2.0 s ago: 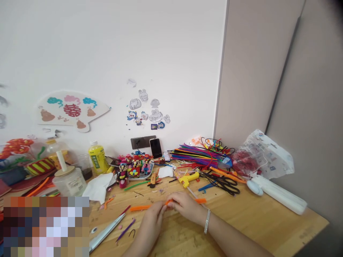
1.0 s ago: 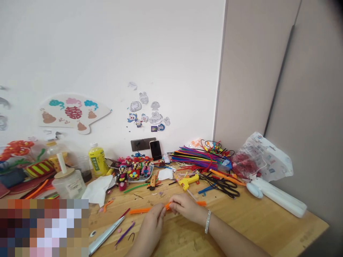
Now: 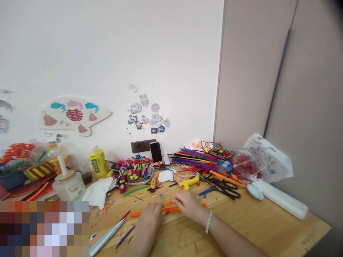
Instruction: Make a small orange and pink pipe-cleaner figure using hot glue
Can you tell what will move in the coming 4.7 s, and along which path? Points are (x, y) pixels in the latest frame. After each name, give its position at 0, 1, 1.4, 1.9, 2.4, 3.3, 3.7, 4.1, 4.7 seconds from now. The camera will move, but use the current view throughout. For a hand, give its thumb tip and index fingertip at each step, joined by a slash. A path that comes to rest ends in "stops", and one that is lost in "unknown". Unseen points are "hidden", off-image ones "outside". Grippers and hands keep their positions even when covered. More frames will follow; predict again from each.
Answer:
small folded orange pipe cleaner: (169, 203) (176, 195) (179, 192) stops
orange pipe cleaner: hidden (162, 198) (163, 181) (170, 190) (170, 191) (171, 190) stops
bunch of long orange pipe cleaners: (169, 210) (134, 223) stops
left hand: (160, 212)/(163, 215) (148, 198)/(144, 203) (141, 194)/(141, 196) (168, 205)/(168, 210) (171, 212)/(172, 201) (172, 212)/(172, 223) stops
right hand: (174, 200)/(175, 206) (176, 202)/(178, 202) (189, 175)/(188, 184) (168, 206)/(165, 210) (167, 204)/(166, 209) (168, 200)/(168, 205) (169, 199)/(169, 204) (170, 198)/(169, 203) (170, 201)/(171, 193)

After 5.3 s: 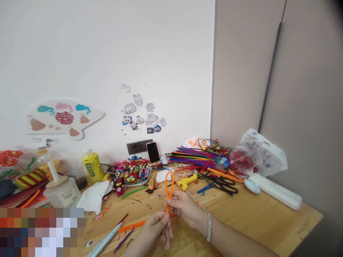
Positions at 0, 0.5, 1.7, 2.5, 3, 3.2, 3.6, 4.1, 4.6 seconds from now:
orange pipe cleaner: (169, 193) (176, 199) (179, 202) (179, 205) (180, 203) (180, 203) (180, 204) (174, 195) (169, 203)
left hand: (171, 213)/(170, 227) (176, 222)/(172, 237) (179, 224)/(175, 242) (181, 229)/(177, 248) (179, 225)/(176, 243) (179, 225)/(175, 243) (178, 226)/(175, 243) (171, 216)/(170, 231) (166, 210)/(165, 223)
right hand: (167, 202)/(165, 198) (176, 190)/(173, 182) (182, 180)/(180, 179) (183, 179)/(181, 179) (185, 178)/(184, 177) (185, 178)/(185, 178) (186, 178)/(187, 175) (178, 184)/(175, 188) (174, 203)/(177, 209)

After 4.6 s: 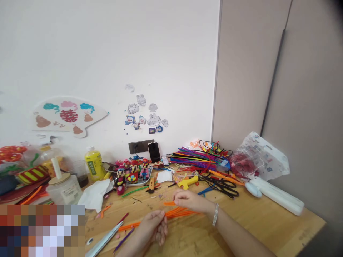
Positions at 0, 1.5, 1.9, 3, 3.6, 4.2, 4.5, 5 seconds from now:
orange pipe cleaner: (170, 203) (168, 214) (170, 210) (172, 207) (171, 205) stops
right hand: (175, 204)/(178, 210) (169, 216)/(171, 222) (173, 206)/(175, 212) (176, 200)/(180, 209) (176, 198)/(181, 203) (176, 197)/(179, 204) (175, 197)/(179, 203) (175, 194)/(180, 202)

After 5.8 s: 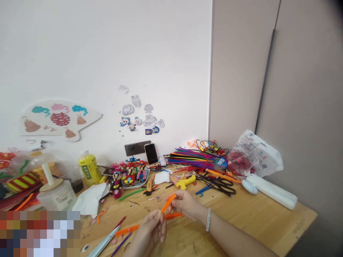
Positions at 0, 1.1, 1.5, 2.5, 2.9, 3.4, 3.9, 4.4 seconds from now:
orange pipe cleaner: (168, 203) (167, 218) (167, 216) (164, 211) (164, 210) (165, 213) stops
left hand: (163, 212)/(162, 224) (170, 230)/(172, 232) (170, 219)/(167, 234) (162, 212)/(166, 223) (162, 211)/(162, 224) (163, 212)/(162, 226) (162, 217)/(164, 226) (164, 213)/(163, 229)
right hand: (173, 203)/(167, 202) (170, 226)/(174, 228) (169, 225)/(172, 227) (165, 211)/(170, 222) (166, 211)/(172, 222) (167, 211)/(175, 219) (168, 214)/(171, 220) (168, 213)/(176, 220)

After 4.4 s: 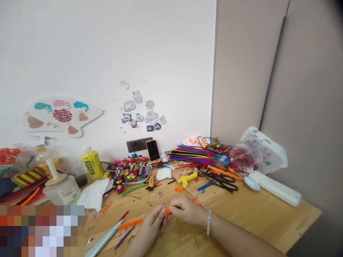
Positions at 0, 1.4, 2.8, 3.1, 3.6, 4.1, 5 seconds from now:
orange pipe cleaner: (168, 210) (173, 194) stops
orange pipe cleaner: hidden hidden (167, 186) (168, 184) (174, 216) (169, 228) (166, 232)
bunch of long orange pipe cleaners: (133, 223) (164, 210) (157, 227) stops
left hand: (166, 208)/(165, 223) (159, 204)/(159, 211) (150, 200)/(151, 204) (149, 194)/(150, 193) (157, 198)/(156, 196) (157, 198)/(156, 196) (162, 205)/(160, 197)
right hand: (170, 208)/(178, 215) (172, 208)/(176, 208) (186, 177)/(188, 177) (193, 173)/(192, 174) (175, 187)/(169, 192) (165, 213)/(160, 205) (161, 210)/(168, 225)

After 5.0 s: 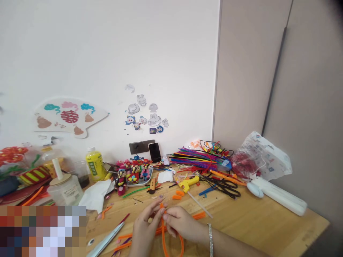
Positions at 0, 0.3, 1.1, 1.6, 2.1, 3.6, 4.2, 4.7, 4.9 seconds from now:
orange pipe cleaner: (168, 237) (169, 237) (171, 240) (176, 241) (176, 241) (156, 203) (157, 202) (157, 201) (160, 200)
left hand: (163, 209)/(162, 200) (163, 209)/(161, 201) (164, 209)/(163, 205) (168, 209)/(173, 206) (167, 208)/(172, 207) (146, 197)/(153, 197) (141, 196)/(149, 195) (141, 195)/(149, 194) (144, 197)/(151, 196)
right hand: (163, 213)/(170, 229) (162, 215)/(168, 229) (161, 218)/(165, 229) (164, 218)/(166, 230) (163, 216)/(161, 229) (168, 208)/(172, 214) (172, 204)/(174, 212) (173, 204)/(175, 212) (174, 199)/(177, 212)

